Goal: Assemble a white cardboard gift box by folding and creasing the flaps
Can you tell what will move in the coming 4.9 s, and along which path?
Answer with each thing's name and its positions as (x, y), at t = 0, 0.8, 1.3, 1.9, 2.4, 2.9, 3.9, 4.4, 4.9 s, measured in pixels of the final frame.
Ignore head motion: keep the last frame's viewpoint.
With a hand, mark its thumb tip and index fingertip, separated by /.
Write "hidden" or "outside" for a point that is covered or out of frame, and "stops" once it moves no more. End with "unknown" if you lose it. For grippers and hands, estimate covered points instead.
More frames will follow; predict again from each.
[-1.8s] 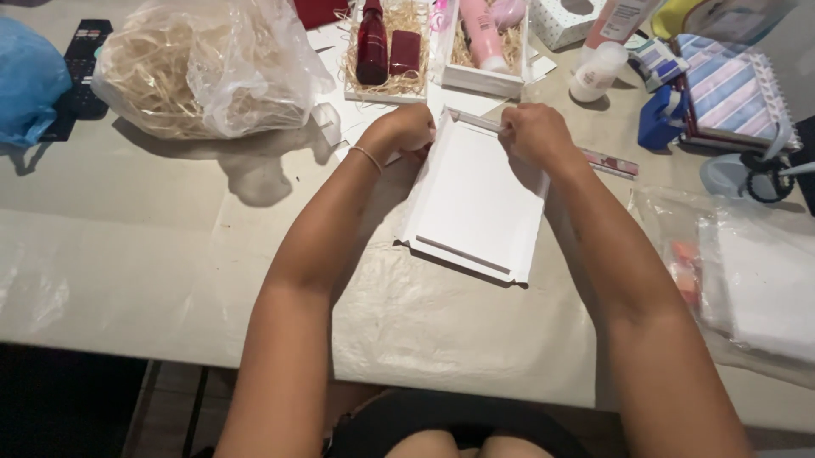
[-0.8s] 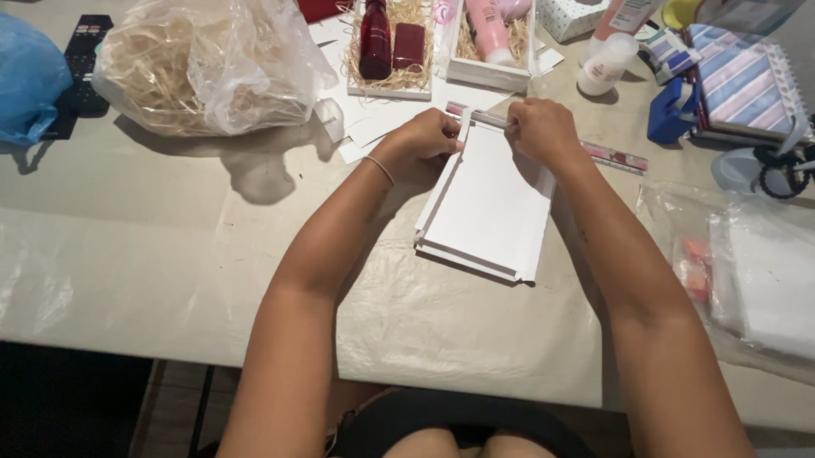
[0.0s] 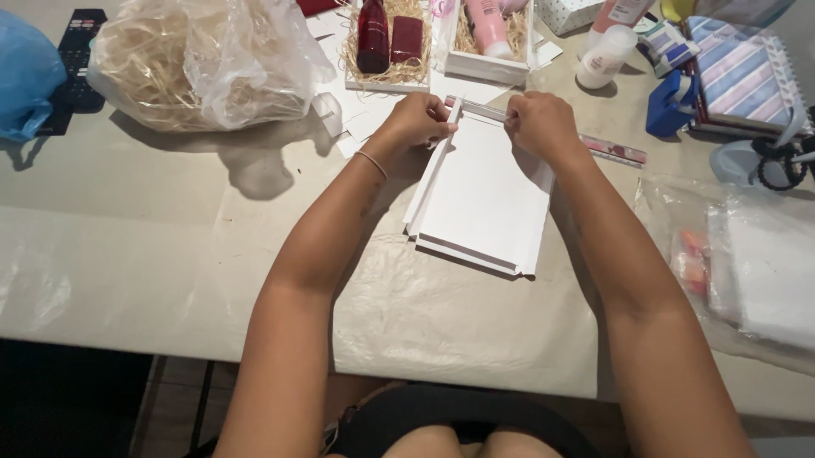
left hand: (453, 130)/(448, 123) (454, 115)/(456, 123) (479, 134)/(464, 138) (454, 118)/(455, 83) (457, 116)/(458, 85) (460, 112)/(466, 94) stops
right hand: (516, 121)/(512, 117) (516, 124)/(513, 121) (516, 125)/(512, 123) (518, 122)/(512, 121) (515, 122)/(512, 123) (493, 110)/(483, 112) (476, 111)/(484, 106) stops

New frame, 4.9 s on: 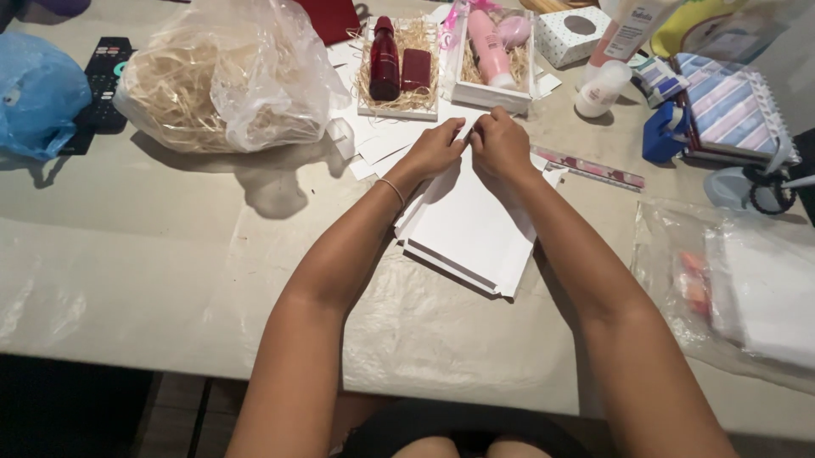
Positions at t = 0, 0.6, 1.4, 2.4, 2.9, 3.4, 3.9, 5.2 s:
white cardboard gift box: (474, 210) (475, 210) (485, 221) (512, 236) (504, 235) (521, 246) stops
left hand: (461, 139)/(463, 119) (461, 139)/(461, 117) (460, 147)/(462, 123) (479, 179)/(486, 170) (504, 149)/(508, 146) (527, 172)/(530, 163) (520, 168)/(523, 164) (516, 164)/(521, 162)
right hand: (474, 136)/(478, 131) (470, 133)/(477, 129) (569, 198)/(585, 173) (559, 188)/(553, 158) (561, 158)/(570, 148) (568, 194)/(576, 171) (561, 184)/(559, 165) (551, 174)/(555, 174)

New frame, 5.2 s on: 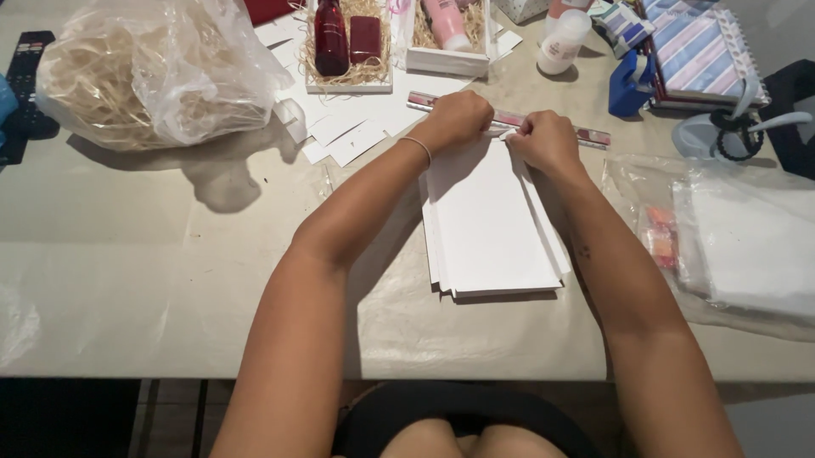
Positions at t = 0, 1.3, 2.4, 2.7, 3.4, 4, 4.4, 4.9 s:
left hand: (478, 131)/(483, 129) (493, 137)/(505, 122) (487, 132)/(503, 113) (499, 136)/(506, 118) (497, 144)/(510, 135) (505, 149)/(509, 146) (504, 150)/(508, 148) (493, 138)/(493, 131)

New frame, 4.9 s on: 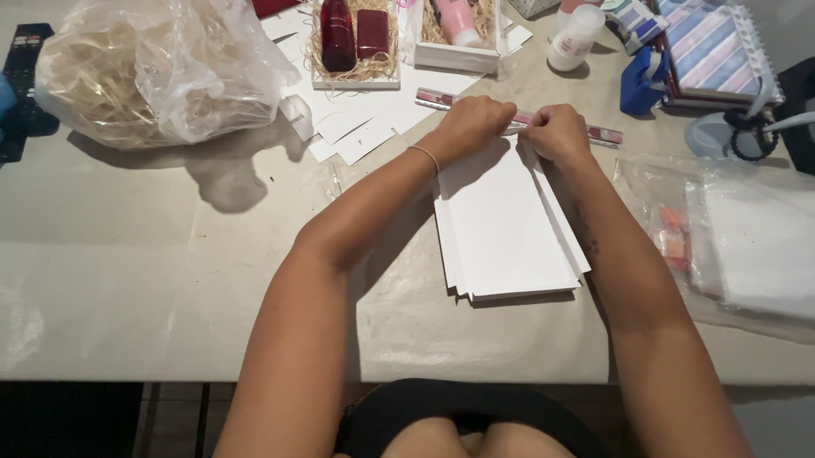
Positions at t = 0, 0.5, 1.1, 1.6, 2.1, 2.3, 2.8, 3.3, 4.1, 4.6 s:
white cardboard gift box: (504, 219) (495, 215) (460, 207) (462, 209) (465, 206) (463, 209) (464, 214) (467, 215) (470, 206) (469, 205)
left hand: (499, 134)/(499, 126) (421, 137)/(414, 146) (431, 131)/(427, 135) (423, 138)/(426, 129) (429, 126)/(419, 118) (434, 125)/(424, 123) (426, 123)/(432, 120) (430, 125)/(432, 117) (441, 122)/(431, 117) (436, 119)/(430, 115)
right hand: (522, 134)/(526, 133) (519, 135)/(525, 133) (517, 146)/(520, 143) (516, 146)/(520, 144) (525, 144)/(524, 144) (517, 155)/(531, 151) (519, 161)/(522, 159) (520, 162)/(518, 168) (518, 141)/(521, 149) (516, 141)/(521, 150)

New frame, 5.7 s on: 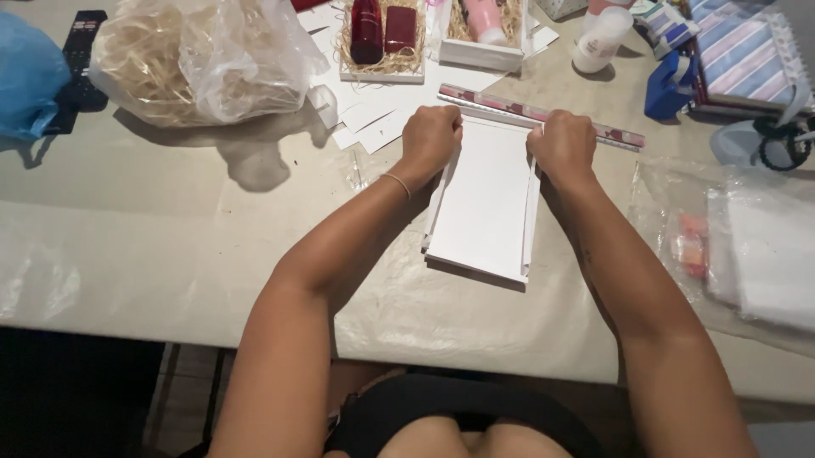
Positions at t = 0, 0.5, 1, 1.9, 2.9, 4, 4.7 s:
white cardboard gift box: (484, 198) (488, 194) (507, 196) (517, 164) (505, 156) (500, 167) (500, 179)
left hand: (456, 129)/(456, 128) (454, 138)/(456, 134) (459, 139)/(450, 142) (473, 211)/(454, 140) (443, 182)/(459, 146) (458, 147)/(480, 80) (457, 155)/(477, 88)
right hand: (542, 132)/(550, 135) (534, 142)/(547, 135) (540, 154)/(541, 126) (459, 130)/(463, 114) (524, 186)/(552, 141) (557, 115)/(553, 86) (550, 122)/(550, 106)

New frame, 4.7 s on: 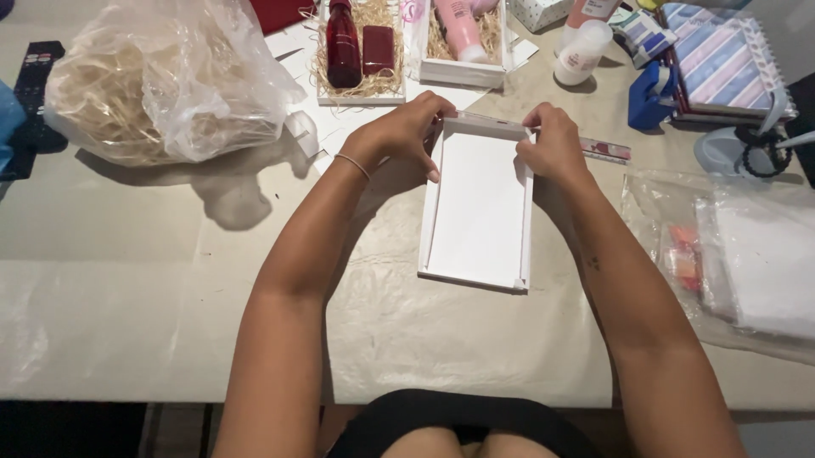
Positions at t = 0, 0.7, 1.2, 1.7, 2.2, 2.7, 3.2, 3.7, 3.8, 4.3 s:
white cardboard gift box: (480, 204) (477, 206) (470, 206) (466, 205) (464, 204) (461, 201) (463, 203) (462, 207) (464, 207) (477, 204)
left hand: (435, 184)/(451, 113) (438, 145)/(442, 126) (444, 150)/(444, 138) (448, 154)/(442, 114) (434, 117)/(422, 93) (437, 125)/(444, 109) (443, 127)/(441, 118) (439, 124)/(436, 127) (437, 123)/(435, 126) (435, 125)/(431, 120)
right hand: (527, 144)/(526, 127) (517, 144)/(516, 138) (510, 143)/(511, 136) (505, 138)/(508, 135) (507, 136)/(524, 118) (510, 140)/(503, 131) (513, 140)/(506, 134) (511, 140)/(506, 133) (511, 138)/(507, 132) (518, 150)/(523, 132)

